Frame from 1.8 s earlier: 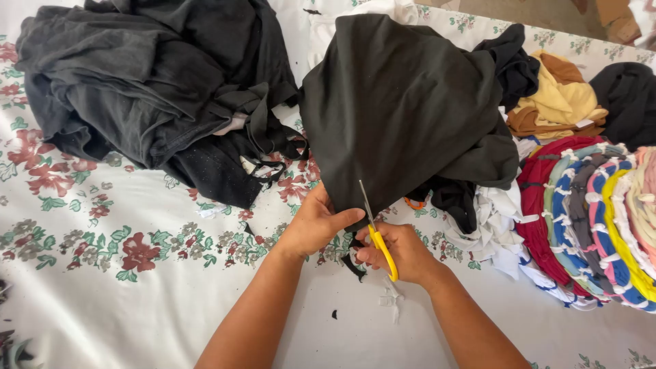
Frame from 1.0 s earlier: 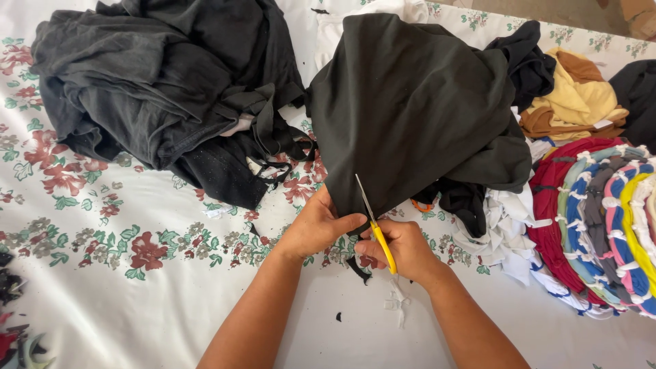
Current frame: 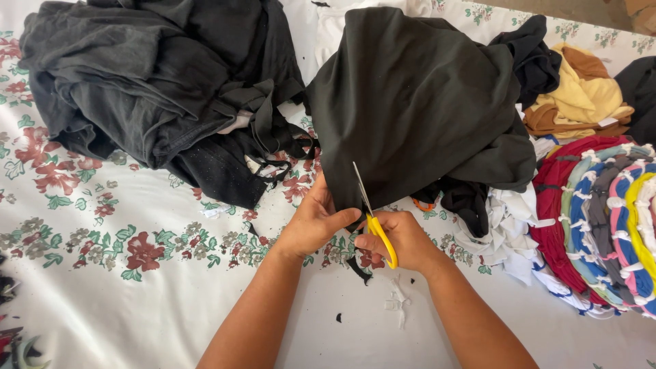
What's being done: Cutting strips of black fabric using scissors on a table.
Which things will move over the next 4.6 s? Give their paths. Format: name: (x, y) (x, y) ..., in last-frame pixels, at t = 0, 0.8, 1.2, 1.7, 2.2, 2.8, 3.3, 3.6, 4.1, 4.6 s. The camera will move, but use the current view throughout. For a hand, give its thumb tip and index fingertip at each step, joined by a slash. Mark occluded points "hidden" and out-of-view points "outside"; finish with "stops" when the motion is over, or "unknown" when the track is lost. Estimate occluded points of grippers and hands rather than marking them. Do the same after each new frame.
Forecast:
yellow-handled scissors: (372, 216) (368, 207) (368, 207) (366, 193) (367, 195) (364, 193) (364, 192) (364, 187) (405, 197) (490, 83)
smooth black fabric piece: (418, 109) (418, 105) (414, 112) (416, 107) (415, 108) (413, 109) (413, 109) (416, 109) (415, 111) (415, 140)
left hand: (357, 217)/(351, 161) (355, 219)/(350, 160) (348, 180)/(350, 155) (355, 186)/(350, 142) (357, 192)/(351, 143) (354, 181)/(346, 142) (353, 185)/(344, 138) (356, 190)/(348, 145) (352, 163)/(351, 158) (400, 242)/(420, 220)
right hand: (356, 239)/(360, 238) (352, 226)/(355, 231) (352, 227)/(357, 232) (350, 212)/(359, 219) (349, 213)/(360, 223) (347, 212)/(358, 220) (346, 211)/(360, 222) (344, 205)/(352, 213) (397, 223)/(400, 214) (452, 99)/(497, 72)

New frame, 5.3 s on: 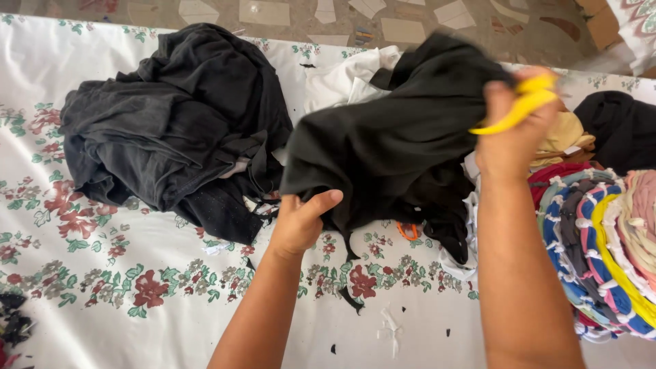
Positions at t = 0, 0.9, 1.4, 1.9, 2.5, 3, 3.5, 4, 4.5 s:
yellow-handled scissors: (541, 90) (446, 118) (410, 196) (416, 165) (370, 238) (365, 250) (366, 238) (366, 231) (362, 240)
smooth black fabric piece: (400, 138) (394, 158) (402, 154) (404, 146) (408, 141) (407, 140) (404, 140) stops
left hand: (338, 194)/(333, 154) (357, 227)/(364, 208) (340, 185)/(364, 183) (360, 196)/(377, 200) (348, 147)/(369, 160) (351, 146)/(374, 158) (353, 157)/(378, 172) (349, 152)/(379, 164) (351, 199)/(368, 175)
right hand: (494, 87)/(517, 84) (426, 130)/(449, 112) (384, 224)/(390, 190) (390, 187)/(412, 147) (349, 266)/(359, 244) (348, 267)/(347, 256) (345, 257)/(352, 247) (342, 248)/(354, 238) (342, 256)/(353, 258)

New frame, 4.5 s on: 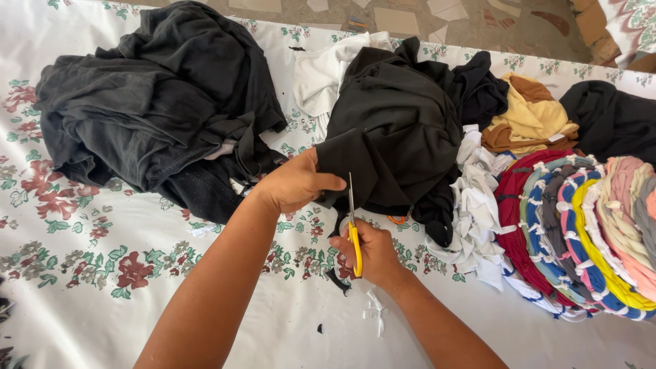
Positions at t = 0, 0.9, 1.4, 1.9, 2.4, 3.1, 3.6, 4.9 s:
left hand: (342, 184)/(360, 159) (336, 204)/(355, 184) (339, 207)/(355, 193) (343, 187)/(355, 155) (342, 202)/(350, 167) (341, 206)/(351, 170) (341, 210)/(352, 170) (338, 214)/(345, 174)

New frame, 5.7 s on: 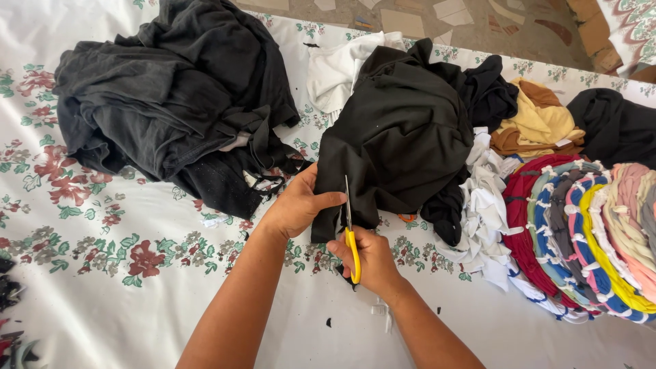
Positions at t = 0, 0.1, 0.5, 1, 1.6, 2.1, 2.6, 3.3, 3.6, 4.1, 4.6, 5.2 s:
left hand: (344, 201)/(348, 169) (343, 206)/(349, 171) (341, 214)/(347, 178) (338, 215)/(347, 189) (341, 213)/(346, 192) (344, 222)/(345, 182) (354, 238)/(345, 231) (346, 216)/(347, 208) (345, 219)/(346, 203) (347, 221)/(347, 220) (341, 210)/(343, 184) (342, 222)/(350, 199)
right hand: (330, 244)/(338, 247) (330, 242)/(336, 246) (328, 241)/(334, 248) (326, 239)/(331, 249) (331, 243)/(333, 254) (345, 224)/(331, 245) (353, 218)/(339, 234) (344, 226)/(335, 244) (336, 229)/(336, 246) (343, 224)/(335, 242) (330, 238)/(334, 256) (338, 224)/(337, 243)

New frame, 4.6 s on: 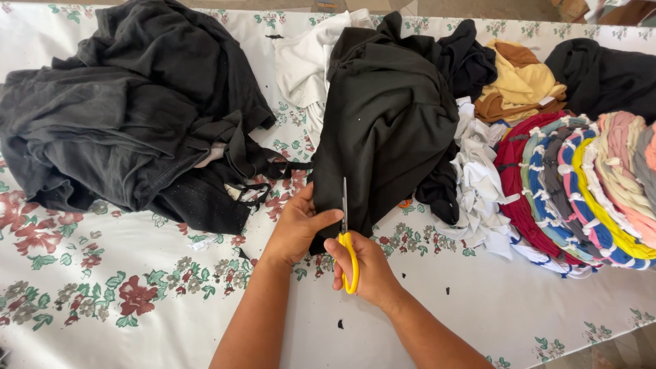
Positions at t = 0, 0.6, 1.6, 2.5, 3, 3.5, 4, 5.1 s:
yellow-handled scissors: (345, 236) (350, 226) (357, 209) (359, 200) (354, 195) (360, 194) (361, 198) (353, 204)
smooth black fabric piece: (386, 126) (390, 123) (390, 120) (395, 119) stops
left hand: (335, 210)/(334, 183) (338, 223)/(343, 196) (339, 224)/(346, 193) (342, 227)/(349, 210) (355, 206)/(347, 196) (354, 220)/(345, 216) (351, 226)/(348, 219) (347, 148)/(341, 161)
right hand: (329, 241)/(336, 258) (335, 226)/(337, 245) (346, 204)/(345, 228) (343, 191)/(350, 220) (340, 184)/(341, 216) (345, 185)/(348, 213) (347, 191)/(351, 219) (335, 207)/(340, 224)

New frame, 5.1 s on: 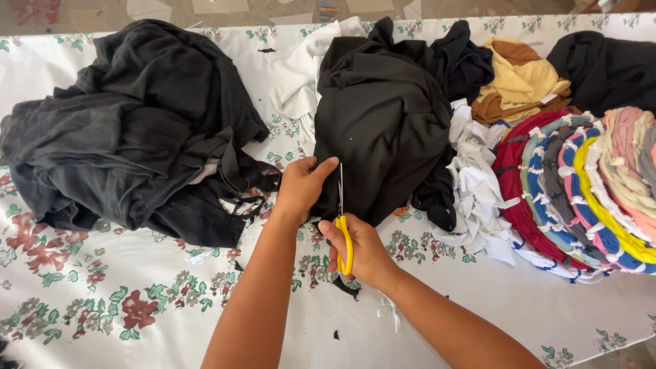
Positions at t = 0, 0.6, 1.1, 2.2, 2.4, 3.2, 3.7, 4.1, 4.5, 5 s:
yellow-handled scissors: (341, 219) (344, 219) (345, 221) (355, 218) (355, 219) (359, 211) (360, 204) (361, 198) (361, 194) (364, 200)
left hand: (336, 162)/(333, 174) (336, 204)/(337, 178) (338, 214)/(340, 208) (343, 231)/(343, 224) (342, 232)/(343, 223) (340, 240)/(335, 238) (339, 238)/(320, 237) (341, 247)/(318, 244) (343, 253)/(322, 247) (326, 170)/(318, 161)
right hand: (322, 223)/(330, 239) (328, 220)/(334, 240) (327, 221)/(333, 241) (339, 219)/(345, 240) (336, 224)/(346, 242) (341, 214)/(353, 234) (341, 205)/(355, 226) (340, 202)/(355, 222) (341, 200)/(358, 217) (345, 208)/(357, 219)

